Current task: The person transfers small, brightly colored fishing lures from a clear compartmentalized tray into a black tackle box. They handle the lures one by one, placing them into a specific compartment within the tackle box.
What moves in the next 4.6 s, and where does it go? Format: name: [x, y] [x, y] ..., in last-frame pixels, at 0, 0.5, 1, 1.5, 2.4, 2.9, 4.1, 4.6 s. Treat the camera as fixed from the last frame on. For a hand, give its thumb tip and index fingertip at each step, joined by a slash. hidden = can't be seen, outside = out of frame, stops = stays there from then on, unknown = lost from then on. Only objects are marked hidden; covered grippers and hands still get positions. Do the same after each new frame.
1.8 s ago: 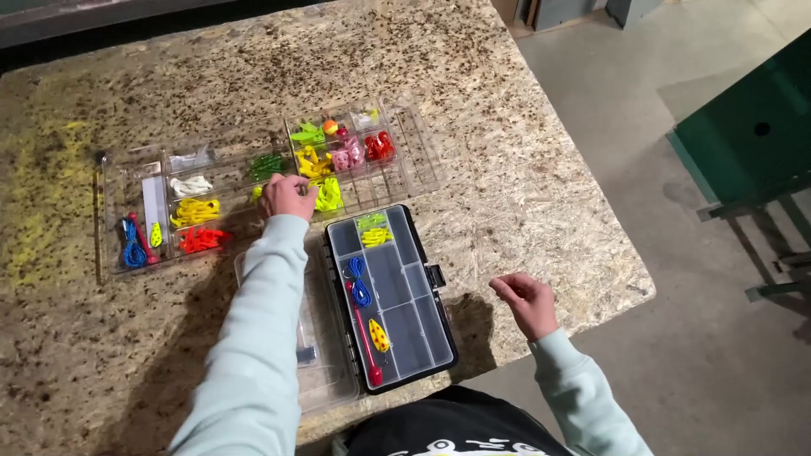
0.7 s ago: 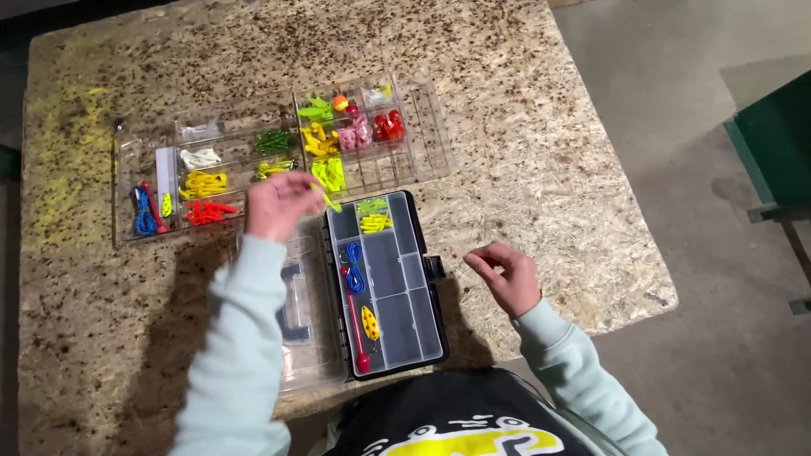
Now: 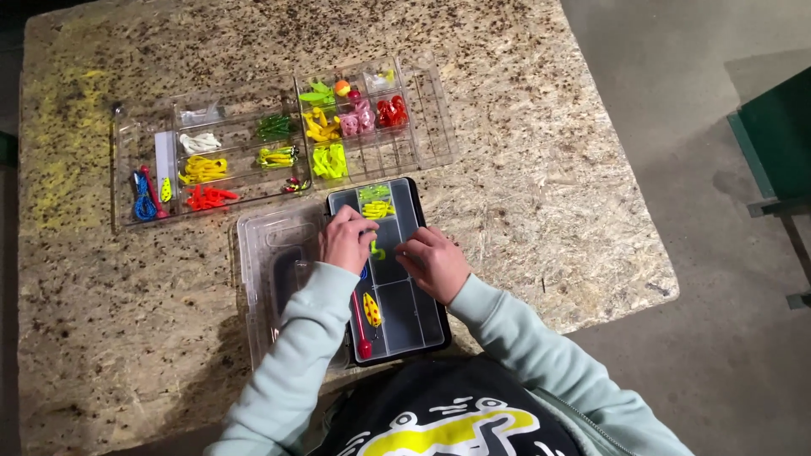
left hand: [374, 233]/[377, 230] [367, 231]/[372, 227] [372, 228]/[374, 223] [377, 231]/[374, 230] [288, 165]/[283, 164] [314, 154]/[315, 151] [319, 152]/[313, 141] [311, 144]/[308, 131]
right hand: [398, 257]/[398, 251] [380, 238]/[378, 227] [377, 251]/[384, 233] [379, 262]/[382, 251] [384, 261]/[375, 248] [381, 254]/[369, 243] [386, 242]/[384, 235] [409, 223]/[408, 219]

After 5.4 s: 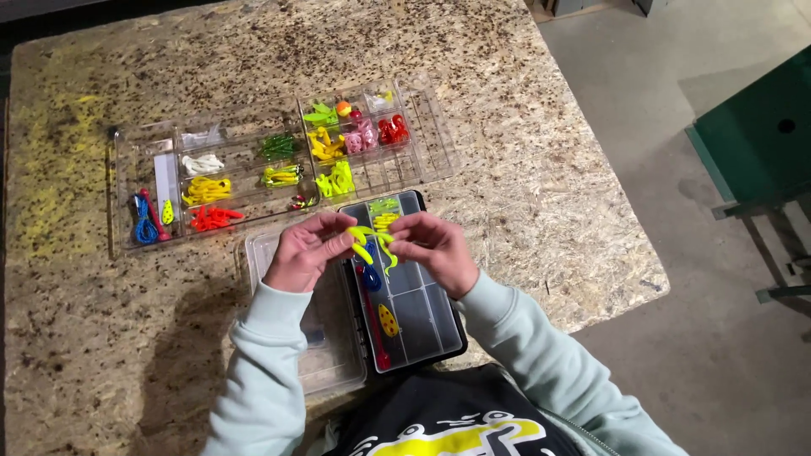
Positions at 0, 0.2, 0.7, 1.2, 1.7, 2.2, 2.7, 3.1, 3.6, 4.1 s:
chartreuse curly-tail grub lure: [371, 234] [387, 242] [417, 235] [395, 264] [391, 259] [382, 258] hidden hidden hidden hidden
chartreuse curly-tail grub lure: [361, 250] [367, 269] [315, 283] [276, 313] [286, 305] [345, 268] [387, 259] [408, 256] [392, 253] [390, 253]
left hand: [353, 233]/[355, 220] [362, 260]/[361, 244] [304, 278]/[301, 259] [263, 310]/[261, 294] [273, 299]/[273, 284] [338, 265]/[331, 245] [387, 262]/[378, 250] [377, 263]/[375, 254] [372, 261]/[371, 258] [313, 187]/[314, 181]
right hand: [386, 248]/[388, 225] [399, 241]/[402, 229] [423, 229]/[420, 223] [404, 262]/[393, 245] [383, 247]/[387, 243] [391, 228]/[389, 227] [395, 263]/[401, 254] [406, 252]/[405, 229] [389, 241]/[394, 234] [392, 241]/[391, 231]

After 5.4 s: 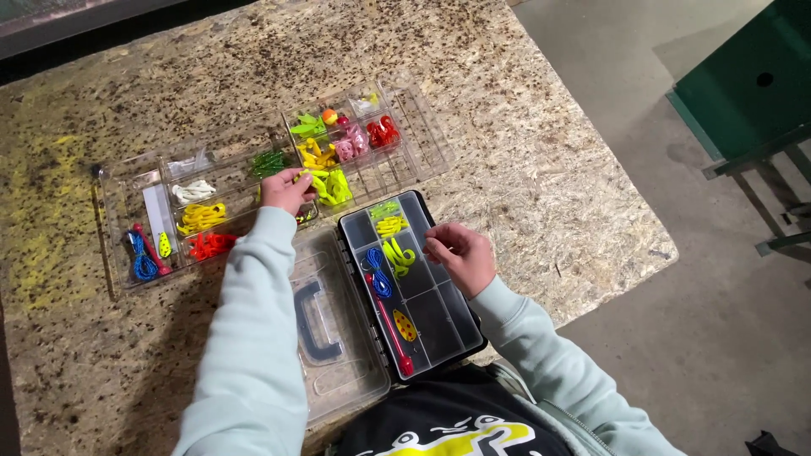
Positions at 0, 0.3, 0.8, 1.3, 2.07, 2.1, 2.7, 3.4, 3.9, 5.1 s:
chartreuse curly-tail grub lure: [318, 185] [334, 192] [357, 241] [373, 279] [401, 257] [401, 256] [394, 258] [394, 258] hidden hidden
chartreuse curly-tail grub lure: [318, 181] [327, 184] [344, 223] [360, 265] [337, 281] [338, 282] [346, 280] [398, 244] [400, 258] [382, 258]
chartreuse curly-tail grub lure: [317, 185] [327, 189] [348, 234] [365, 273] [344, 294] [346, 294] [353, 293] [373, 298] [355, 296] [363, 289]
chartreuse curly-tail grub lure: [316, 186] [326, 192] [345, 241] [361, 281] [341, 306] [342, 307] [348, 307] [369, 317] [352, 317] [350, 313]
left hand: [310, 176]/[306, 172] [314, 180]/[318, 176] [334, 225]/[340, 218] [355, 264]/[362, 263] [334, 282]/[340, 276] [335, 283]/[342, 277] [342, 283]/[349, 276] [374, 292]/[379, 292] [352, 291]/[359, 290] [359, 285]/[363, 280]
right hand: [427, 240]/[425, 235] [397, 219]/[395, 211] [368, 235]/[364, 232] [385, 276]/[387, 268] [398, 250]/[403, 242] [399, 247]/[404, 240] [405, 228]/[405, 227] [411, 233]/[412, 226] [399, 250]/[405, 243] [370, 302]/[373, 287]

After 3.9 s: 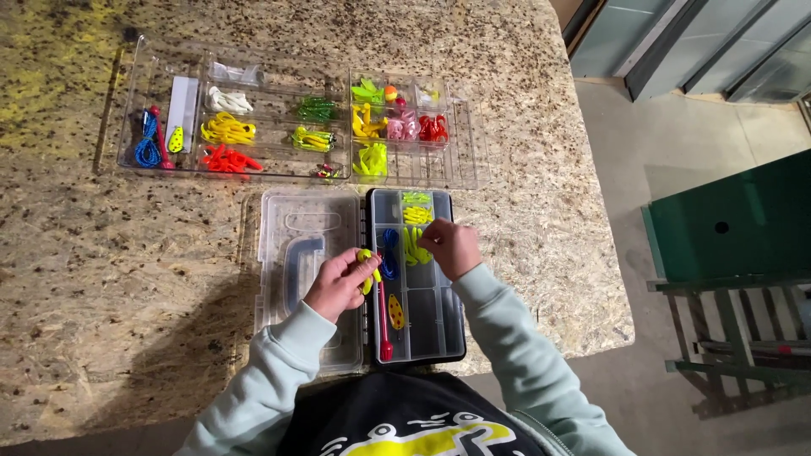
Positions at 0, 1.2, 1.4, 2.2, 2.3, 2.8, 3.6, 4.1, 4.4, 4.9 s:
chartreuse curly-tail grub lure: [373, 265] [388, 260] [408, 255] [423, 241] [423, 241] [426, 245] hidden hidden hidden hidden
chartreuse curly-tail grub lure: [366, 282] [374, 277] [370, 275] [357, 267] [358, 266] [365, 261] [421, 268] [414, 244] [413, 245] [422, 241]
left hand: [374, 259]/[378, 261] [390, 255]/[393, 251] [398, 263]/[399, 253] [351, 274]/[367, 249] [348, 274]/[368, 247] [363, 272]/[371, 235] [413, 279]/[415, 266] [415, 271]/[415, 267] [393, 250]/[394, 248] [395, 242]/[400, 234]
right hand: [417, 240]/[424, 236] [389, 275]/[396, 262] [426, 246]/[425, 241] [426, 236]/[427, 231] [424, 236]/[426, 233] [445, 232]/[443, 234] [426, 270]/[433, 267] [413, 237]/[418, 230] [407, 232]/[412, 227] [449, 226]/[445, 223]

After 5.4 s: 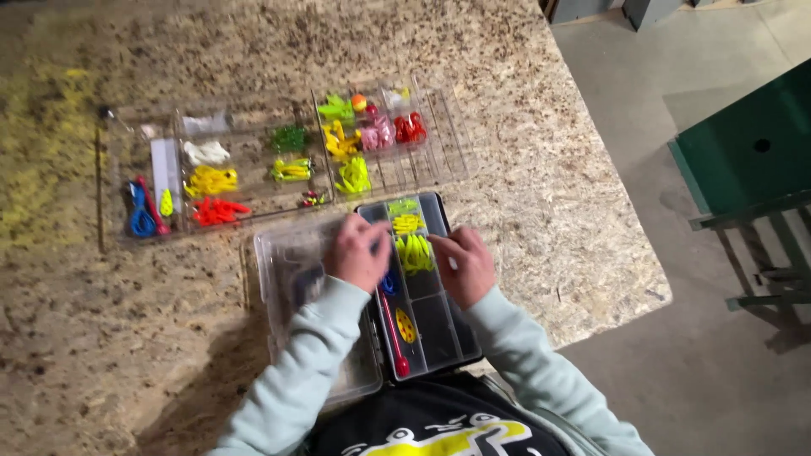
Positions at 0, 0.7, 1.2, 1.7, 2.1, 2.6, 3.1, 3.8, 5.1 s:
chartreuse curly-tail grub lure: hidden hidden hidden [337, 169] [336, 165] [403, 252] [419, 268] [415, 280] hidden
chartreuse curly-tail grub lure: hidden hidden hidden [337, 163] [333, 156] [393, 242] [360, 241] [381, 262] [414, 280]
left hand: [386, 234]/[389, 229] [347, 183]/[337, 175] [347, 184]/[342, 174] [332, 167]/[330, 159] [328, 164]/[328, 159] [389, 248]/[394, 239] [359, 252]/[357, 245] [379, 267]/[377, 257] [374, 264]/[375, 263]
right hand: [439, 244]/[428, 241] [480, 253]/[471, 247] [470, 252]/[463, 247] [468, 256]/[460, 251] [456, 255]/[450, 248] [409, 259]/[413, 250] [414, 280]/[418, 275] [415, 287]/[411, 283] [413, 288]/[424, 288]

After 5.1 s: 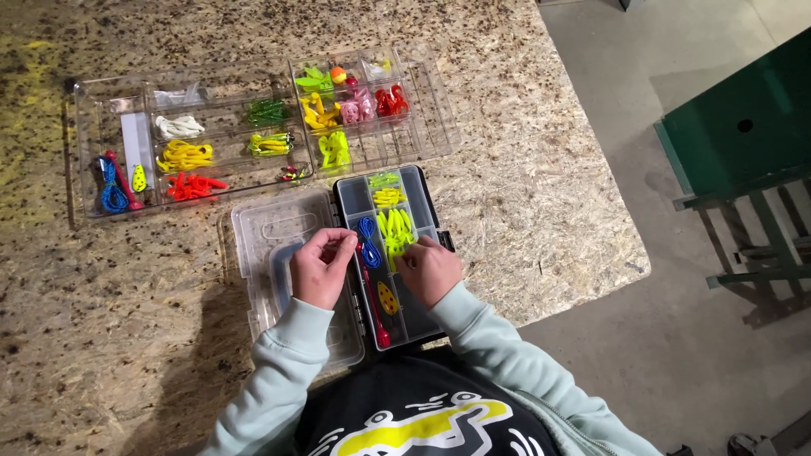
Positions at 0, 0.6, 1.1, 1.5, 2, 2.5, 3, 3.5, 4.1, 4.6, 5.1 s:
chartreuse curly-tail grub lure: hidden hidden hidden hidden hidden hidden [326, 136] [384, 190] [400, 246] [407, 249] [398, 257]
left hand: [353, 236]/[354, 236] [343, 235]/[344, 234] [340, 233]/[341, 231] [334, 204]/[332, 206] [329, 158]/[322, 154] [318, 147]/[319, 152] [308, 140]/[312, 143] [381, 199]/[384, 213] [403, 250]/[407, 253] [401, 273]/[399, 273] [390, 277]/[386, 280]
right hand: [394, 261]/[406, 262] [396, 263]/[404, 265] [400, 263]/[407, 267] [405, 265]/[411, 268] [425, 254]/[427, 256] [427, 255]/[430, 256] [423, 255]/[425, 256] [413, 218]/[409, 211] [403, 240]/[406, 239] [414, 241]/[418, 238] [405, 261]/[407, 258]

